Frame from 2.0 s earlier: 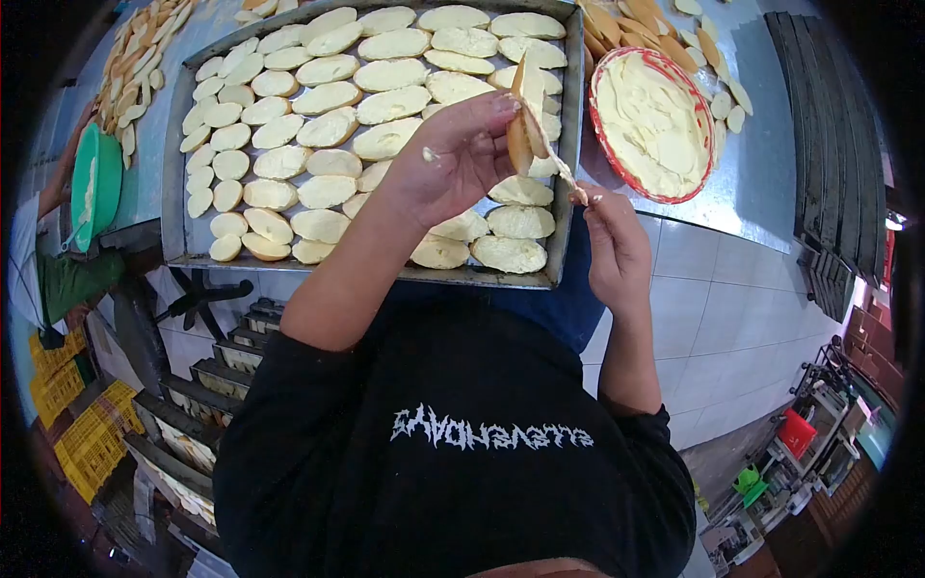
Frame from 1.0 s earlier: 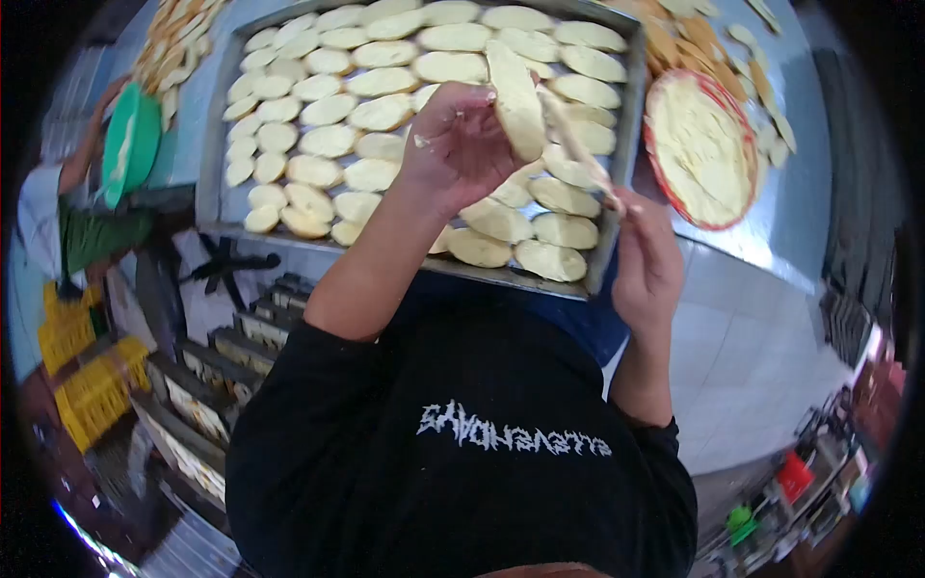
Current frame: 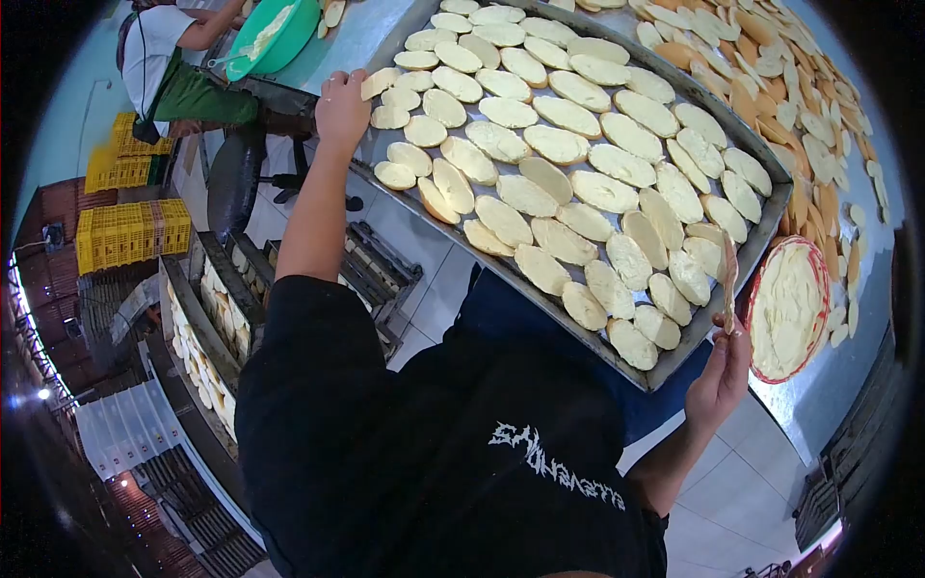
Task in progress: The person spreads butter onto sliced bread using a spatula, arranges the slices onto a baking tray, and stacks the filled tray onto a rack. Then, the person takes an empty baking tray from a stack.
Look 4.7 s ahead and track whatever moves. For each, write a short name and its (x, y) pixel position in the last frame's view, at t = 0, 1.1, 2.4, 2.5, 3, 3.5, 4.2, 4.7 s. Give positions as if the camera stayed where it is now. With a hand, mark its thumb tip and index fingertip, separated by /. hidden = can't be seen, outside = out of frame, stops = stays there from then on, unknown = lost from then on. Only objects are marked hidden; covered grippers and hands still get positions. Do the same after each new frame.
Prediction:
pink spatula: (728, 285) (723, 295) (744, 331) (743, 331) (745, 333) (742, 328) (750, 337) (750, 333)
left hand: (364, 95)/(363, 73) (605, 7)/(602, 3) (763, 86)/(765, 72) (763, 87)/(766, 75) (790, 101)/(778, 82) (799, 78)/(787, 81) (760, 79)/(754, 68) (796, 92)/(790, 82)
right hand: (723, 343)/(730, 315) (731, 353)/(740, 334) (745, 377)/(758, 362) (745, 377)/(758, 361) (746, 378)/(758, 363) (744, 375)/(755, 359) (751, 381)/(764, 367) (750, 381)/(763, 366)

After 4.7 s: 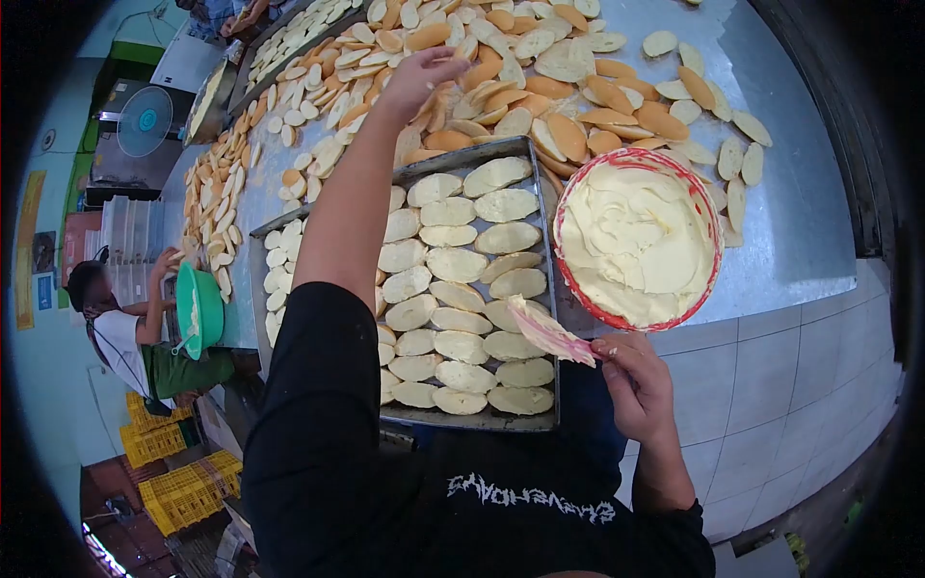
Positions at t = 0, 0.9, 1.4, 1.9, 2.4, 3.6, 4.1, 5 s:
pink spatula: (555, 334) (528, 350) (548, 347) (584, 341) (596, 336) (566, 364) (588, 376) (692, 237)
oval bread slice: hidden hidden hidden hidden hidden hidden (476, 73) (446, 301)
left hand: (457, 63)/(459, 54) (426, 103)/(425, 95) (515, 79)/(509, 65) (551, 83)/(557, 66) (558, 86)/(561, 71) (514, 109)/(512, 87) (487, 91)/(481, 68) (411, 297)/(464, 274)
right hand: (606, 367)/(600, 347) (583, 387)/(573, 368) (595, 379)/(588, 360) (622, 378)/(616, 359) (629, 376)/(625, 356) (597, 413)/(589, 393) (604, 434)/(597, 411) (721, 289)/(723, 268)

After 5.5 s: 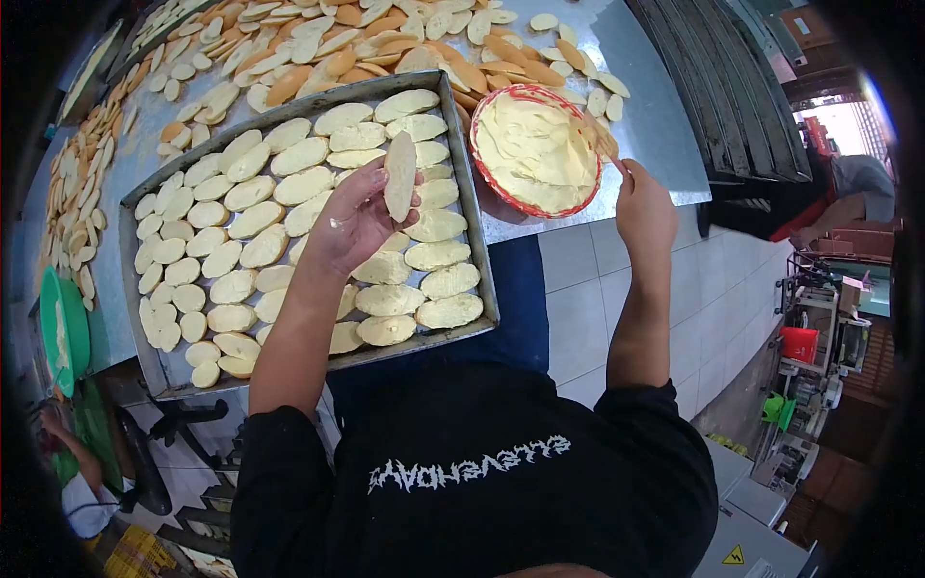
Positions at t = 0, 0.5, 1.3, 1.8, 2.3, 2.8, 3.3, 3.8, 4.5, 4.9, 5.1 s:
pink spatula: (601, 140) (590, 122) (543, 108) (526, 107) (525, 129) (455, 182) (480, 203) (458, 178) (473, 163) (446, 190) (440, 198)
oval bread slice: (400, 176) (405, 178) (404, 178) (418, 181) (428, 191) (435, 191) (420, 196) (417, 213) (424, 194) (424, 187) (412, 180)
left hand: (373, 170)/(406, 158) (377, 172)/(409, 162) (378, 170)/(411, 162) (392, 172)/(424, 164) (394, 179)/(434, 169) (398, 179)/(441, 172) (379, 186)/(425, 161) (384, 198)/(431, 163) (385, 186)/(433, 164) (389, 171)/(425, 157) (387, 166)/(416, 156)
right hand: (630, 171)/(626, 169) (614, 149)/(611, 148) (582, 122)/(575, 111) (572, 104)/(559, 95) (552, 189)/(538, 172) (489, 233)/(472, 202) (547, 231)/(516, 210) (514, 224)/(492, 200) (510, 222)/(497, 196) (495, 234)/(475, 213) (496, 241)/(474, 223)

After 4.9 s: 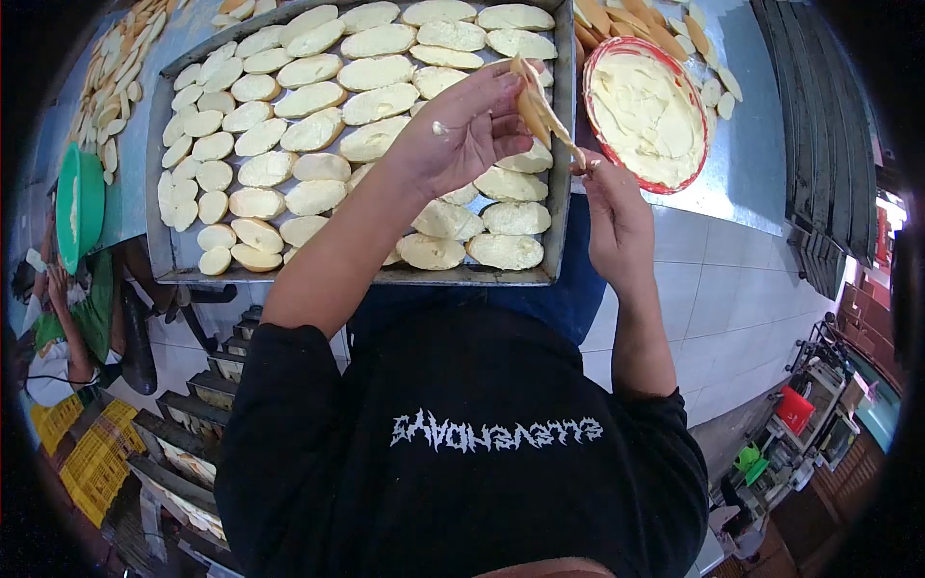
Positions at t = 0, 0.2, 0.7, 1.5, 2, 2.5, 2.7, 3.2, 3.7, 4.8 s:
pink spatula: (552, 118) (543, 124) (557, 134) (598, 113) (601, 122) (577, 127) (575, 133) (571, 138) (589, 142) (612, 144)
oval bread slice: (530, 105) (518, 93) (501, 78) (165, 229) (177, 245) (189, 241) stops
left hand: (496, 73)/(539, 73) (494, 67)/(529, 69) (439, 88)/(482, 54) (161, 246)/(150, 226) (179, 258)/(166, 239) (188, 259)/(173, 235) (190, 262)/(175, 232) (172, 223)/(166, 217) (225, 57)/(218, 56) (269, 9)/outside
right hand: (593, 186)/(579, 156) (592, 194)/(576, 166) (604, 202)/(593, 178) (606, 179)/(596, 146) (613, 187)/(604, 155) (601, 185)/(586, 163) (602, 187)/(592, 167) (605, 187)/(597, 166) (620, 191)/(614, 169) (637, 187)/(636, 168)

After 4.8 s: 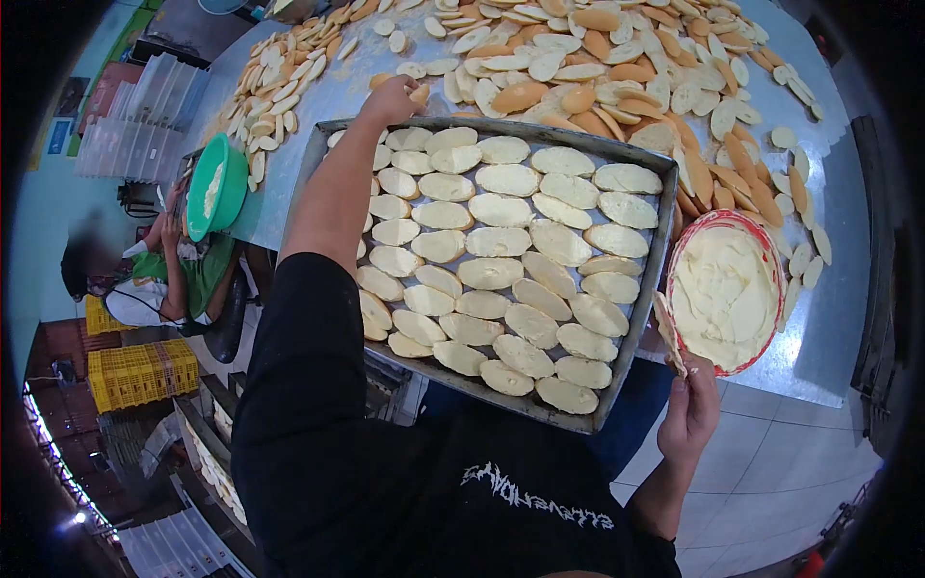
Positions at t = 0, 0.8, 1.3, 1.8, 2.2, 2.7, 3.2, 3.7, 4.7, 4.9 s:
pink spatula: (669, 335) (665, 333) (668, 332) (727, 313) (754, 319) (631, 317) (766, 330) (774, 325) (738, 349) (699, 341)
oval bread slice: hidden (481, 72) (533, 60) (602, 239) (615, 311) (593, 326) (584, 296) (592, 287) (599, 297) (599, 315)
left hand: (420, 106)/(412, 83) (482, 85)/(474, 64) (523, 58)/(528, 48) (567, 237)/(621, 213) (585, 301)/(635, 280) (566, 312)/(620, 286) (547, 286)/(603, 268) (550, 270)/(602, 261) (563, 281)/(611, 266) (565, 298)/(618, 283)
right hand: (679, 378)/(681, 362) (676, 378)/(677, 362) (676, 383)/(676, 366) (712, 389)/(721, 361) (709, 389)/(727, 363) (656, 382)/(648, 356) (759, 405)/(767, 377) (784, 393)/(788, 370) (710, 412)/(720, 383) (663, 406)/(679, 377)

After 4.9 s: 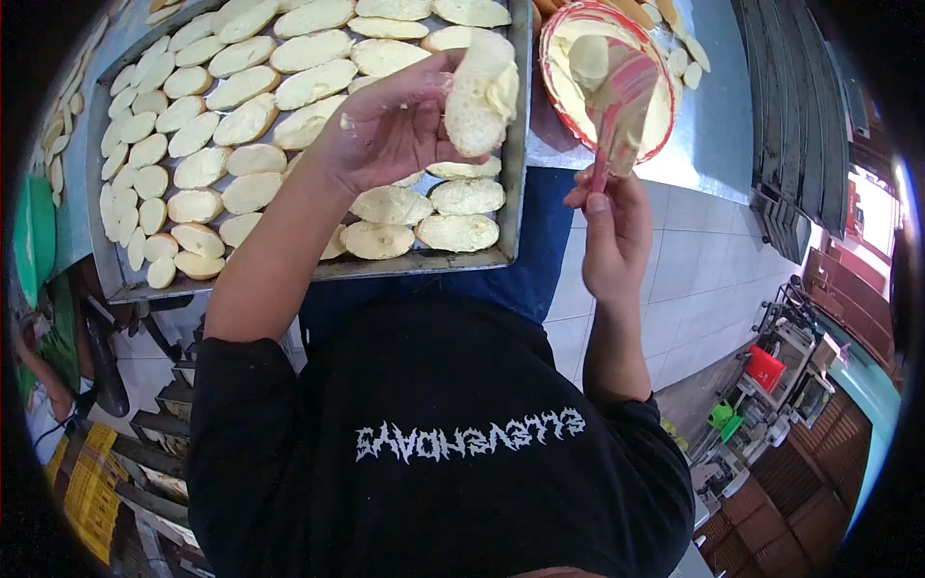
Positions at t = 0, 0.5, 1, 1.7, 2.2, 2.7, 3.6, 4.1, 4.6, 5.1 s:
pink spatula: (614, 113) (528, 143) (567, 106) (610, 83) (525, 105) (509, 104) (527, 108) (531, 85) (570, 89) (544, 84)
oval bread slice: (480, 94) (478, 116) (483, 119) (484, 111) (481, 82) (473, 76) (445, 80) (449, 67) (439, 52) (110, 242)
left hand: (428, 74)/(491, 59) (427, 93)/(491, 62) (442, 111)/(502, 72) (443, 106)/(499, 63) (457, 70)/(489, 47) (432, 53)/(487, 51) (406, 56)/(476, 55) (452, 82)/(446, 27) (447, 73)/(445, 20) (109, 255)/(105, 223)
right hand: (595, 197)/(602, 159) (586, 189)/(571, 164) (594, 174)/(592, 148) (596, 162)/(606, 132) (559, 167)/(549, 138) (557, 175)/(544, 147) (569, 186)/(562, 154) (542, 189)/(543, 143) (566, 201)/(575, 143) (550, 181)/(550, 129)

